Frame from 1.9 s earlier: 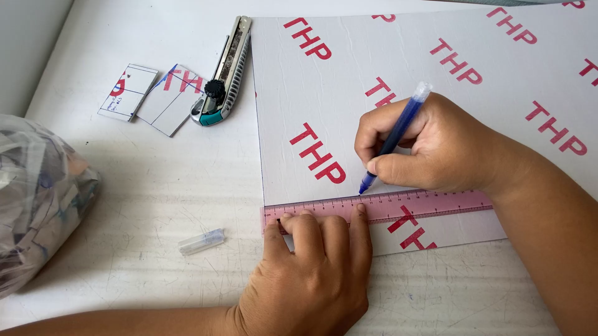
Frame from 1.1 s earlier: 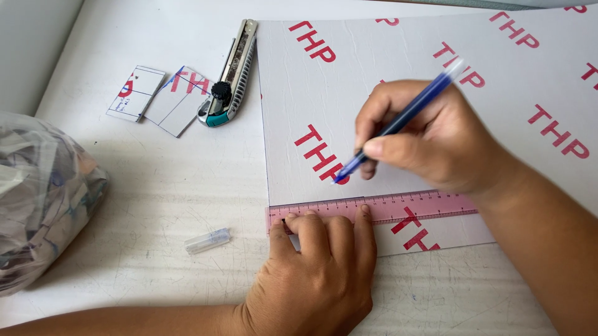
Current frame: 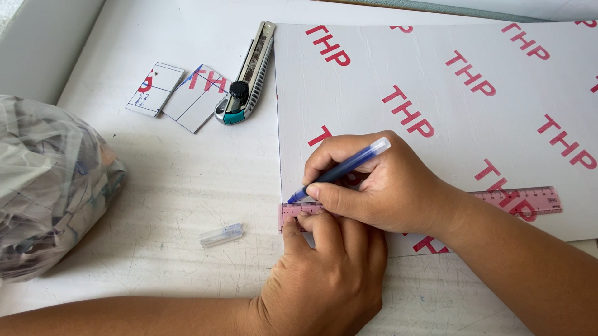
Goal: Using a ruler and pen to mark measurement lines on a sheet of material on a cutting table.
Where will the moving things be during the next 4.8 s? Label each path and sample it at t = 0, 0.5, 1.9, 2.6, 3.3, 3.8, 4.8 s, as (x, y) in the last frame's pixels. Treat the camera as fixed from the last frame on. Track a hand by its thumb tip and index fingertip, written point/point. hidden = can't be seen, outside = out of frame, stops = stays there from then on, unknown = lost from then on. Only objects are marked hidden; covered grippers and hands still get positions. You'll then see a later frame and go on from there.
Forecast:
blue pen: (339, 170) (401, 149) (430, 114) (440, 209) (432, 202) stops
pink transparent ruler: (420, 209) (421, 210) (422, 209) (440, 215) (422, 211) (417, 210) (414, 211)
left hand: (363, 250)/(357, 220) (363, 244)/(367, 213) (363, 254)/(375, 211) (293, 229)/(317, 234) (265, 205)/(275, 203) (267, 215)/(265, 210) (283, 227)/(262, 228)
right hand: (314, 188)/(310, 191) (379, 174)/(371, 180) (401, 132)/(396, 139) (411, 224)/(406, 219) (394, 220)/(396, 214) (392, 216)/(391, 207) (397, 220)/(393, 210)

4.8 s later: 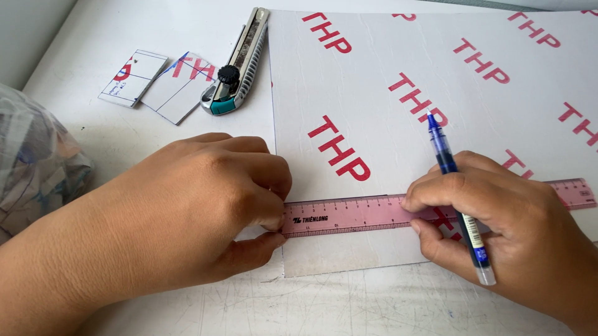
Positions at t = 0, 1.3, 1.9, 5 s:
blue pen: (460, 197) (464, 193) (445, 198) hidden
pink transparent ruler: (439, 207) (429, 204) (426, 204) (437, 206)
left hand: (280, 232)/(255, 234) (279, 240)/(272, 240) (277, 242)/(265, 236) unknown
right hand: (414, 221)/(411, 209) (423, 212)/(422, 206) (410, 217)/(402, 206) (564, 152)/(549, 117)

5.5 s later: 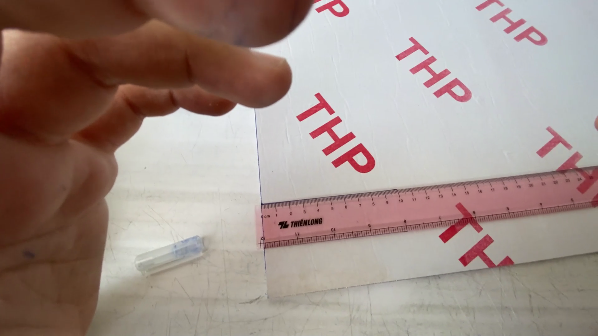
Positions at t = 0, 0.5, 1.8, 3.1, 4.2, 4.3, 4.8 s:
blue pen: hidden hidden (542, 101) (487, 24) outside outside (509, 39)
pink transparent ruler: (460, 203) (460, 203) (472, 142) (466, 91) (498, 55) (515, 36) (469, 80)

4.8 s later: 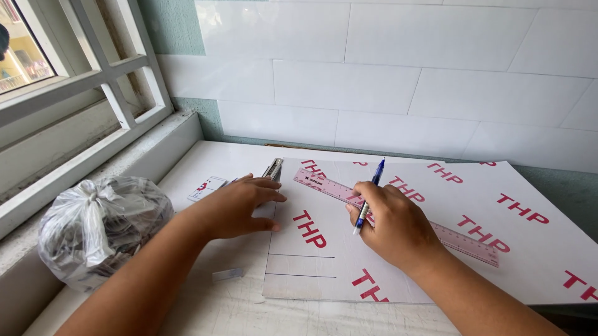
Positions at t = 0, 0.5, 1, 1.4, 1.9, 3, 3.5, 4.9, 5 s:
blue pen: (369, 196) (366, 204) (364, 211) (357, 226) (353, 228) (363, 226) (360, 230) (359, 236) (359, 236)
pink transparent ruler: (392, 215) (401, 219) (395, 221) (380, 232) (378, 241) (372, 243) (371, 247) (371, 253) (371, 253)
left hand: (280, 227)/(282, 203) (287, 251)/(289, 216) (277, 232)/(283, 209) (284, 259)/(291, 238) (283, 252)/(287, 245) (268, 248)/(277, 225) (271, 258)/(280, 235) (270, 271)/(270, 256) (271, 271)/(270, 257)
right hand: (355, 208)/(355, 193) (359, 222)/(358, 208) (354, 230)/(355, 217) (350, 250)/(342, 231) (348, 257)/(344, 244) (357, 254)/(344, 233) (351, 258)/(341, 241) (351, 267)/(346, 251) (351, 267)/(346, 251)

